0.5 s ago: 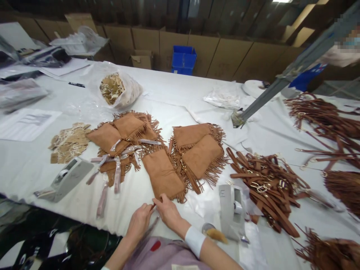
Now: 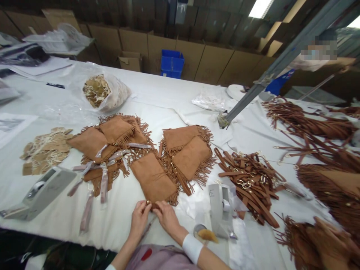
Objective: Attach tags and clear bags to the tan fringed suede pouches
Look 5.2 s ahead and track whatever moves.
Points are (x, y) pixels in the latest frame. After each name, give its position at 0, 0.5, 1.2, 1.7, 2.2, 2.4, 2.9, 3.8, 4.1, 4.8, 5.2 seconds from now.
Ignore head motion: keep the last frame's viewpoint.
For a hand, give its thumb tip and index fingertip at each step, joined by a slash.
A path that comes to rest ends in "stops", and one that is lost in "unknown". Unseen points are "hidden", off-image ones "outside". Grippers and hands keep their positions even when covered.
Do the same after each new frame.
small clear plastic sleeve: hidden hidden (196, 205) (194, 205) (178, 195) (171, 192) (162, 193) (146, 212) (142, 224) (148, 213) (151, 210)
left hand: (150, 204)/(151, 204) (156, 204)/(158, 202) (154, 204)/(156, 205) (153, 201)/(154, 205) (155, 201)/(157, 207) (155, 202)/(157, 207) (155, 202)/(156, 206) (139, 200)/(142, 204) (143, 213)/(144, 225) (150, 215)/(147, 217) (152, 206)/(150, 211)
right hand: (158, 207)/(155, 208) (197, 211)/(198, 214) (199, 202)/(200, 205) (198, 200)/(200, 201) (179, 191)/(182, 192) (171, 188)/(174, 190) (162, 191)/(163, 190) (154, 212)/(147, 211) (151, 222)/(144, 220) (153, 207)/(148, 208) (155, 206)/(153, 205)

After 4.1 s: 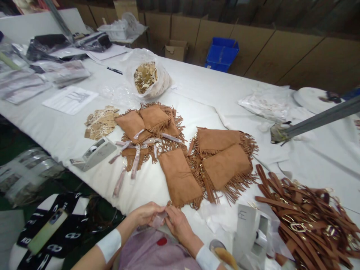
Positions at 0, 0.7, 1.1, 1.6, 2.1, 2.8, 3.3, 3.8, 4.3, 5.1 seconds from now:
small clear plastic sleeve: (161, 215) (168, 207) (171, 205) (168, 203) (167, 208) (164, 206) (164, 206) (164, 206) (166, 207) (168, 209)
left hand: (165, 206)/(164, 217) (170, 210)/(166, 210) (173, 202)/(170, 206) (172, 204)/(171, 198) (167, 204)/(164, 210) (167, 207)/(165, 210) (164, 207)/(165, 212) (164, 206)/(166, 207) (162, 214)/(169, 213) (169, 203)/(169, 203)
right hand: (169, 217)/(164, 212) (174, 203)/(169, 202) (177, 203)/(174, 201) (168, 206)/(169, 212) unknown

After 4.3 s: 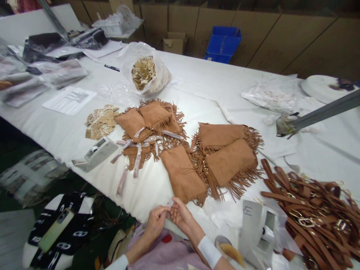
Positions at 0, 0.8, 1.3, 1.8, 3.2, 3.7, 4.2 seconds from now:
left hand: (166, 212)/(173, 211) (173, 202)/(173, 201) (171, 202)/(168, 213) (169, 208)/(164, 217) (169, 208)/(168, 210) (172, 206)/(169, 215) (172, 208)/(168, 216)
right hand: (173, 198)/(172, 205) (172, 203)/(174, 211) (176, 205)/(178, 214) outside outside (172, 206)/(173, 213) (170, 205)/(172, 215)

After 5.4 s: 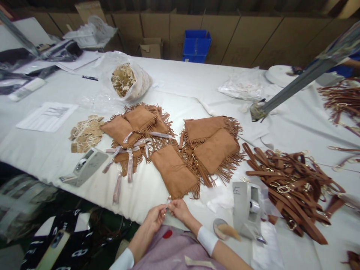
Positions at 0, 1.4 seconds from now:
right hand: (169, 204)/(170, 210) (178, 189)/(178, 185)

